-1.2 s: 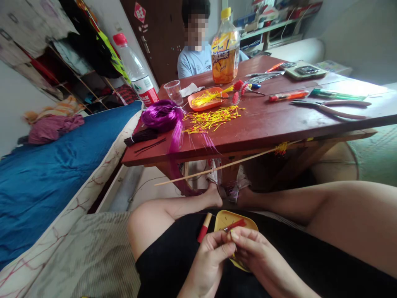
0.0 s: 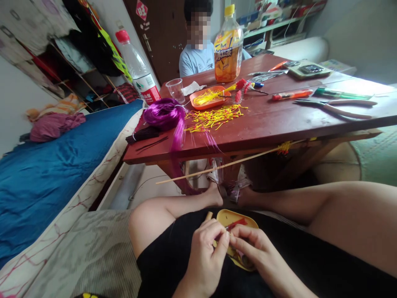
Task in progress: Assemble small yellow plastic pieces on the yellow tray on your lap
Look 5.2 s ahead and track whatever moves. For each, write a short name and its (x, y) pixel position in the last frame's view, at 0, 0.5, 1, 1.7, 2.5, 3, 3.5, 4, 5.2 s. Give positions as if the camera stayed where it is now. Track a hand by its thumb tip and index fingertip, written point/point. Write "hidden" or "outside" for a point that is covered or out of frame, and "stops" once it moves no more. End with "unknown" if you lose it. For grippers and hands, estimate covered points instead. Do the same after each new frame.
small yellow plastic piece: (229, 235) (230, 232) (232, 236) (227, 232) (228, 246) (235, 247) (232, 250) (236, 251) (236, 250)
left hand: (229, 231)/(228, 249) (232, 231)/(234, 243) (244, 248)/(242, 257) (230, 238)/(232, 240) (231, 239)/(227, 251) (230, 254)/(233, 260) (228, 243)/(229, 261) (232, 244)/(232, 262) (229, 244)/(235, 260)
right hand: (227, 236)/(236, 251) (230, 232)/(234, 247) (231, 239)/(237, 255) (229, 239)/(230, 252) (228, 252)/(231, 269) (236, 242)/(238, 256) (237, 251)/(240, 265) (240, 250)/(245, 264) (240, 245)/(245, 265)

